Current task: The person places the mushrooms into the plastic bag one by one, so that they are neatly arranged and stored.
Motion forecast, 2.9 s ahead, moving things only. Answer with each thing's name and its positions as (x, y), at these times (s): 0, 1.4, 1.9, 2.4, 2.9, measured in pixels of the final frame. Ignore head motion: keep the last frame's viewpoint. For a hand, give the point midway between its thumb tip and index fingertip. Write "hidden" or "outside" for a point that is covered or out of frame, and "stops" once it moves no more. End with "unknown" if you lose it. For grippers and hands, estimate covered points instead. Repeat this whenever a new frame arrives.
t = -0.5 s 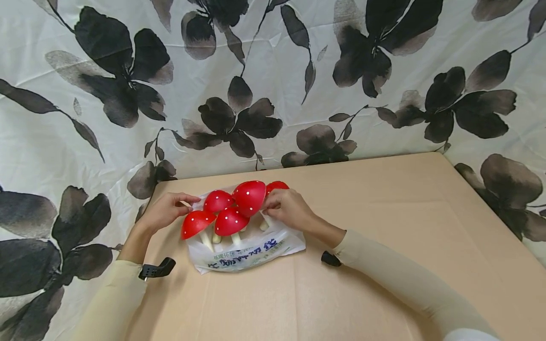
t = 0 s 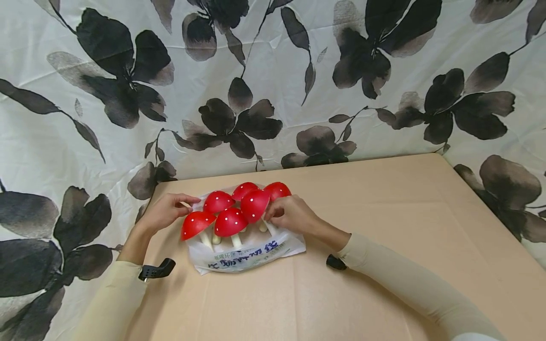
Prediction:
red toy mushroom with white spots: (258, 208) (258, 209) (264, 215) stops
right hand: (266, 221) (254, 204) (263, 209) stops

